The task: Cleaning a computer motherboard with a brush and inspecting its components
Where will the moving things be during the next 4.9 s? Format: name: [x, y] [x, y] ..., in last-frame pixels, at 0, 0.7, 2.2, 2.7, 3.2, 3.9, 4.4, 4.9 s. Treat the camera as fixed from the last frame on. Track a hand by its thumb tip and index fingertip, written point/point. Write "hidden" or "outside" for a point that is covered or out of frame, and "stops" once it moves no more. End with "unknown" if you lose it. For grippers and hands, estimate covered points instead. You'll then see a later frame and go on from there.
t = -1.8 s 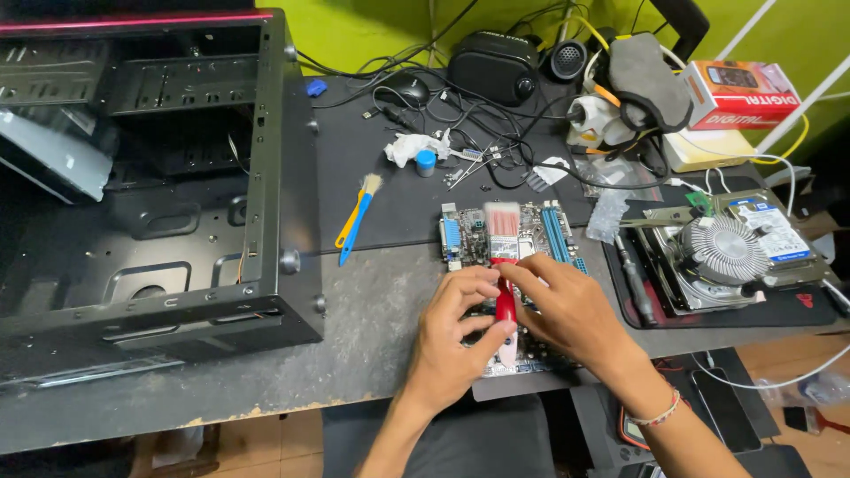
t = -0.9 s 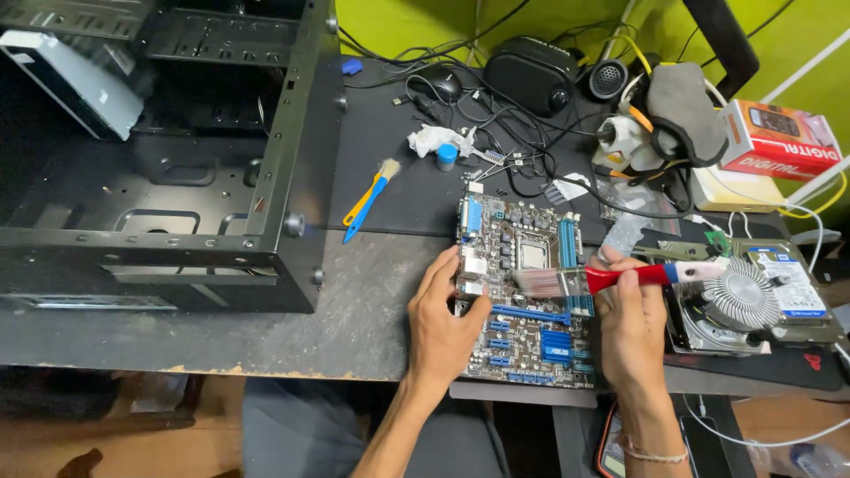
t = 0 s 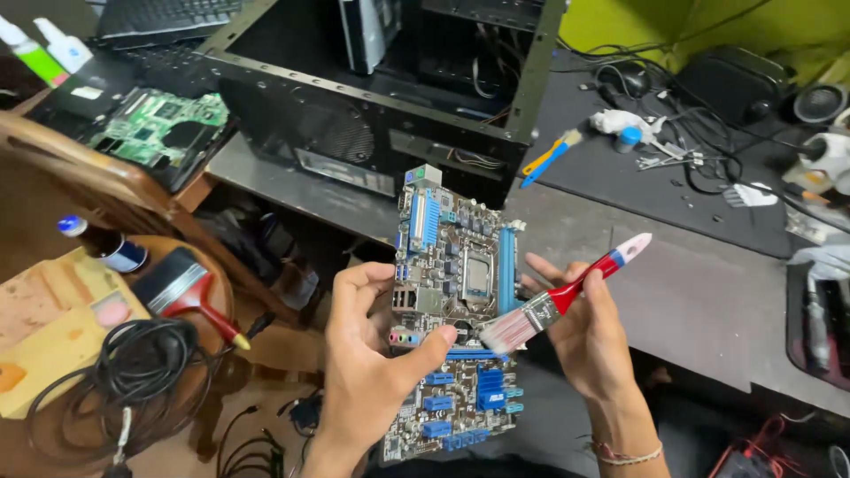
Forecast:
motherboard with blue slots: [456, 316] [475, 341] [416, 367] [416, 361] [406, 357] [411, 352] [431, 356] [437, 348]
red paintbrush with white handle tip: [564, 296] [491, 304] [544, 335] [489, 362] [476, 364] [504, 335] [524, 349] [501, 383]
left hand: [450, 328]/[396, 276] [413, 334]/[434, 299] [393, 310]/[413, 304] [347, 310]/[384, 285] [335, 310]/[389, 279] [339, 305]/[368, 299] [369, 309]/[395, 299] [368, 322]/[373, 306]
right hand: [593, 272]/[569, 284] [470, 309]/[475, 313] [530, 347]/[514, 312] [459, 369]/[452, 342] [447, 373]/[439, 338] [466, 345]/[476, 331] [471, 349]/[490, 330] [441, 366]/[462, 368]

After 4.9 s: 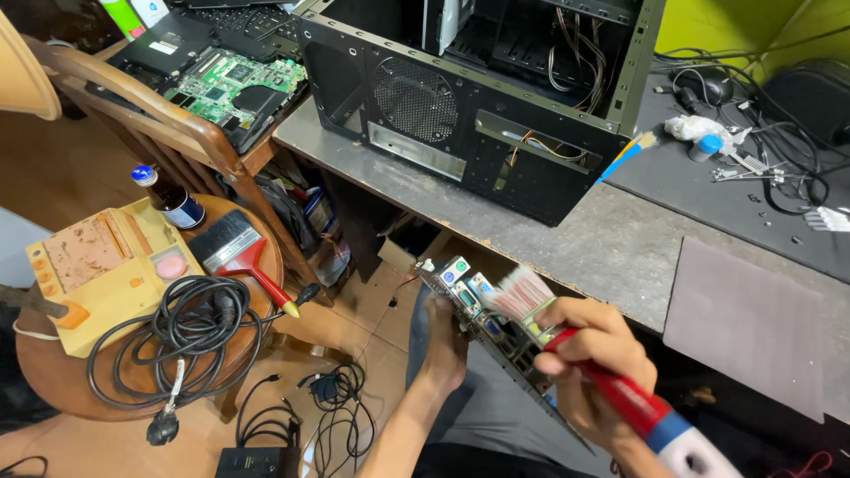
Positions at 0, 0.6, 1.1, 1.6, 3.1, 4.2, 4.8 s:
motherboard with blue slots: [498, 339] [502, 350] [490, 336] [502, 345] [512, 375] [517, 364] [519, 366]
red paintbrush with white handle tip: [614, 378] [652, 351] [653, 326] [648, 336] [577, 248] [640, 279] [625, 250]
left hand: [434, 304]/[427, 289] [436, 305]/[425, 298] [422, 295]/[446, 272] [439, 298]/[456, 303] [450, 298]/[495, 293] [448, 309]/[479, 284] [461, 302]/[475, 300]
right hand: [547, 354]/[566, 359] [581, 351]/[593, 340] [593, 332]/[582, 313] [585, 331]/[572, 330] [552, 251]/[548, 253] [584, 290]/[588, 271] [593, 251]/[589, 255]

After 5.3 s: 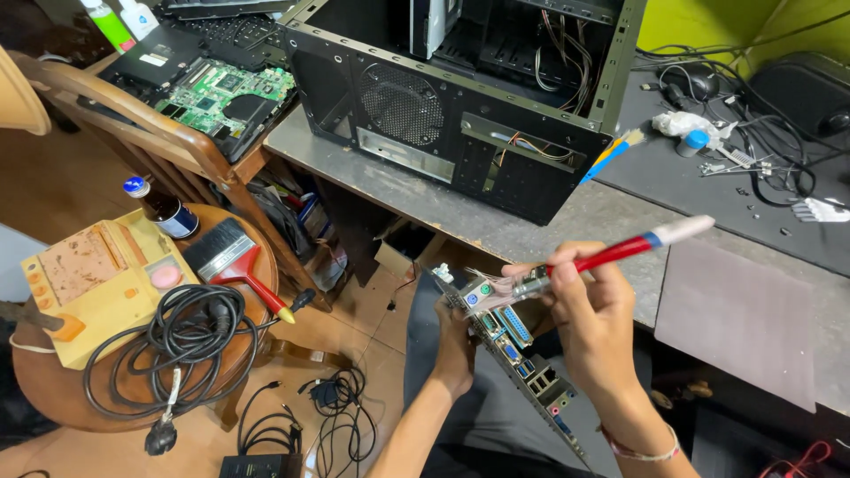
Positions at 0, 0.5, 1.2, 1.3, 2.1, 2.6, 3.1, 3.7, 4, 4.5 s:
motherboard with blue slots: [513, 358] [517, 362] [501, 350] [502, 350] [484, 353] [487, 362] [494, 346] [491, 338] [502, 347] [496, 337]
red paintbrush with white handle tip: [598, 259] [609, 295] [614, 372] [646, 373] [660, 344] [602, 358] [611, 395] [616, 387] [669, 380] [610, 376]
left hand: [460, 306]/[462, 296] [452, 305]/[442, 294] [436, 307]/[473, 289] [439, 307]/[466, 290] [445, 290]/[464, 306] [467, 306]/[481, 302] [439, 305]/[465, 290] [440, 313]/[473, 285] [433, 306]/[463, 283] [440, 306]/[485, 295]
right hand: [562, 266]/[555, 267] [560, 313]/[559, 294] [563, 357]/[551, 361] [579, 356]/[573, 353] [607, 342]/[599, 339] [561, 365]/[555, 373] [554, 377]/[553, 379] [564, 380]/[563, 370] [615, 370]/[612, 366] [567, 364]/[551, 367]

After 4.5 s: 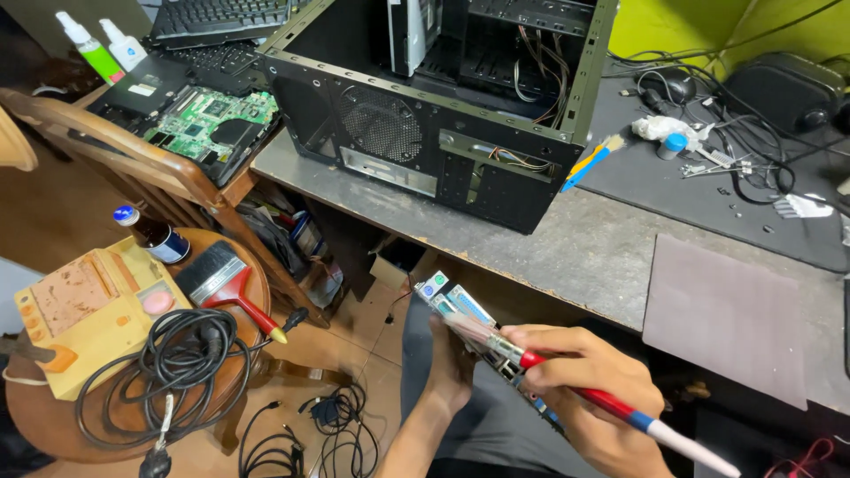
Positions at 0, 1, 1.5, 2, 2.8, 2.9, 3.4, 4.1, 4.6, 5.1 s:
motherboard with blue slots: [486, 351] [490, 363] [478, 359] [483, 365] [490, 349] [480, 343] [490, 353] [501, 350] [498, 353] [501, 360]
red paintbrush with white handle tip: [582, 389] [603, 397] [570, 394] [612, 395] [585, 382] [588, 377] [629, 386] [610, 396] [607, 397] [614, 388]
left hand: [429, 322]/[475, 308] [427, 321]/[460, 300] [423, 315]/[454, 305] [423, 313]/[469, 306] [422, 315]/[457, 294] [414, 312]/[440, 292] [418, 316]/[452, 293] [445, 312]/[451, 328] [439, 313]/[442, 333] [448, 319]/[452, 309]
right hand: [539, 379]/[525, 382] [545, 384]/[550, 387] [529, 397]/[523, 390] [583, 405]/[569, 404] [562, 385]/[548, 382] [573, 388]/[560, 380] [600, 388]/[585, 386] [577, 389]/[559, 384] [579, 397]/[559, 393] [589, 390]/[570, 386]

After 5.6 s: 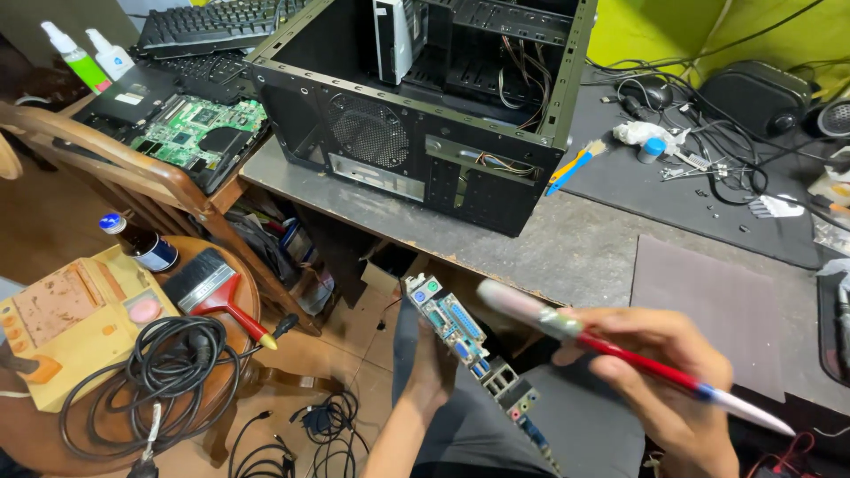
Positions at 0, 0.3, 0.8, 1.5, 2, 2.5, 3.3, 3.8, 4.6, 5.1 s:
motherboard with blue slots: [481, 365] [477, 383] [503, 393] [509, 380] [512, 382] [508, 377] [505, 368] [483, 378] [488, 373] [498, 354]
red paintbrush with white handle tip: [624, 356] [578, 299] [554, 261] [589, 257] [574, 264] [593, 291] [602, 346] [610, 333] [593, 325] [592, 380]
left hand: [418, 322]/[428, 319] [460, 319]/[470, 319] [479, 337]/[490, 331] [460, 326]/[482, 324] [466, 327]/[476, 334] [459, 320]/[468, 327] [444, 315]/[487, 307] [481, 333]/[501, 349] [441, 315]/[513, 327] [438, 321]/[464, 321]
right hand: [597, 373]/[607, 330] [569, 306]/[570, 287] [551, 266]/[563, 247] [566, 255]/[582, 249] [551, 275]/[556, 267] [578, 295]/[577, 304] [569, 350]/[586, 357] [594, 342]/[583, 350] [579, 333]/[572, 338] [571, 370]/[558, 376]

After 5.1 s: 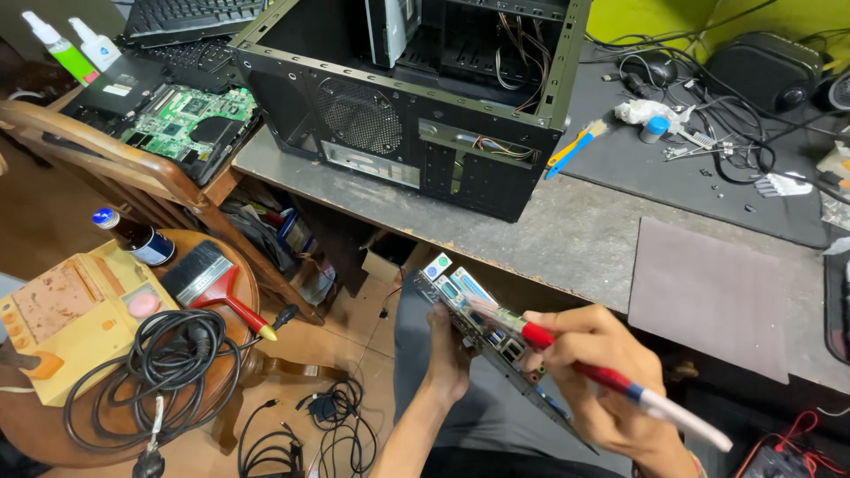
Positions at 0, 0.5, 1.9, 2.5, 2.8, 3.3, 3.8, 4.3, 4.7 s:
motherboard with blue slots: [497, 340] [490, 334] [512, 381] [554, 378] [625, 357] [683, 254] [646, 245] [628, 220] [613, 219]
red paintbrush with white handle tip: [587, 368] [576, 328] [611, 263] [794, 316] outside [739, 224] [692, 194] [685, 159] [685, 159]
left hand: [435, 308]/[462, 307] [427, 304]/[470, 294] [468, 325]/[510, 325] [550, 332]/[566, 336] [598, 285]/[641, 336] [670, 200]/[710, 233] [622, 181]/[655, 208] [580, 157]/[619, 191] [578, 165]/[615, 193]
right hand: [566, 357]/[552, 364] [557, 338]/[549, 332] [601, 269]/[599, 273] [804, 334]/[772, 331] [838, 317]/[823, 307] [744, 253]/[744, 214] [689, 167]/[680, 163] [582, 157]/[580, 156] [593, 158]/[588, 152]

